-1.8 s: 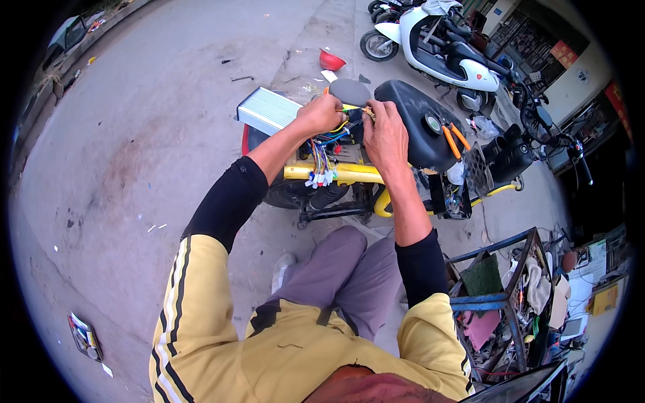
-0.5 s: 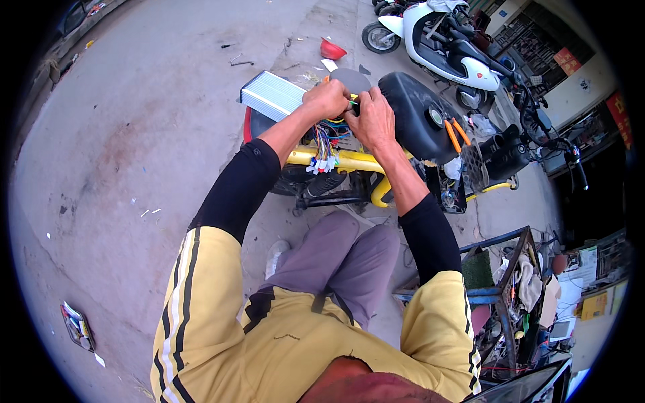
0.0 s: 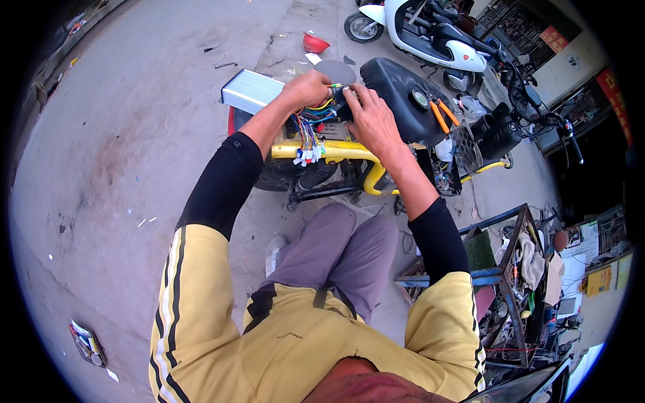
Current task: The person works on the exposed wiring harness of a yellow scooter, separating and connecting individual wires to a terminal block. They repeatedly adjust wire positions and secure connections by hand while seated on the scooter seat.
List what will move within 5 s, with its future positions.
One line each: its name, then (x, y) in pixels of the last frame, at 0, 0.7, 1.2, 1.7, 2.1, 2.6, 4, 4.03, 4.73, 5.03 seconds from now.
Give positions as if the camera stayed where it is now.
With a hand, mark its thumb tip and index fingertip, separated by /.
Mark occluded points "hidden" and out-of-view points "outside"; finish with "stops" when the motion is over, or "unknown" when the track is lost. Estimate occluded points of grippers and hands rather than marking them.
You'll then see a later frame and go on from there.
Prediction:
black plastic terminal cover: (341, 98) (341, 107) (340, 111) (350, 112) (336, 112) (333, 119) stops
multicolored controller wire bundle: (313, 125) (310, 142) (311, 145) (311, 143) (312, 133) (307, 133) (303, 130) stops
left hand: (328, 91)/(330, 86) (339, 128)/(331, 85) (340, 124)/(327, 93) (341, 120)/(333, 86) (332, 102)/(335, 88) (331, 101)/(330, 89) (319, 91)/(319, 88) stops
right hand: (351, 123)/(345, 89) (350, 121)/(344, 88) (352, 119)/(344, 92) (349, 124)/(359, 105) (340, 117)/(346, 111) (338, 125)/(344, 113) (329, 133)/(338, 107) stops

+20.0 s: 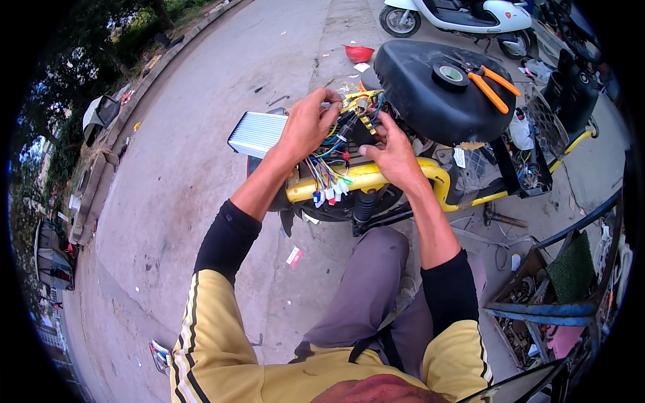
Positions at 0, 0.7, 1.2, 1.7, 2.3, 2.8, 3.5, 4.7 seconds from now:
left hand: (339, 105)/(334, 100) (345, 103)/(343, 103) (347, 97)/(343, 98) (346, 92)/(342, 97) (348, 97)/(344, 101) (349, 95)/(345, 100) (348, 96)/(344, 100) (343, 109)/(341, 107)

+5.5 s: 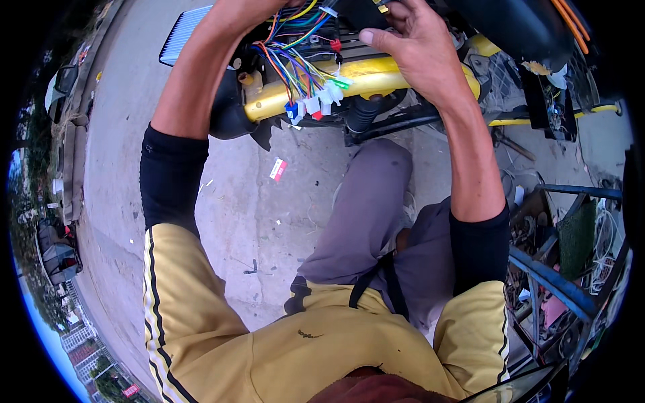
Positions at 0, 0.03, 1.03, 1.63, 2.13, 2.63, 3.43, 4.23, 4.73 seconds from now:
black plastic terminal cover: (363, 14) (363, 15) (367, 20) (385, 34) (435, 36) (410, 23) (405, 23) (397, 23) (396, 23)
yellow terminal block: (381, 5) (382, 6) outside outside outside outside stops
right hand: (368, 37)/outside (369, 37)/outside (374, 48)/outside (412, 55)/(402, 5) (396, 44)/(405, 28) (367, 21)/(375, 17) (365, 24)/(389, 28) (362, 27)/(369, 18) (362, 25)/(373, 24)

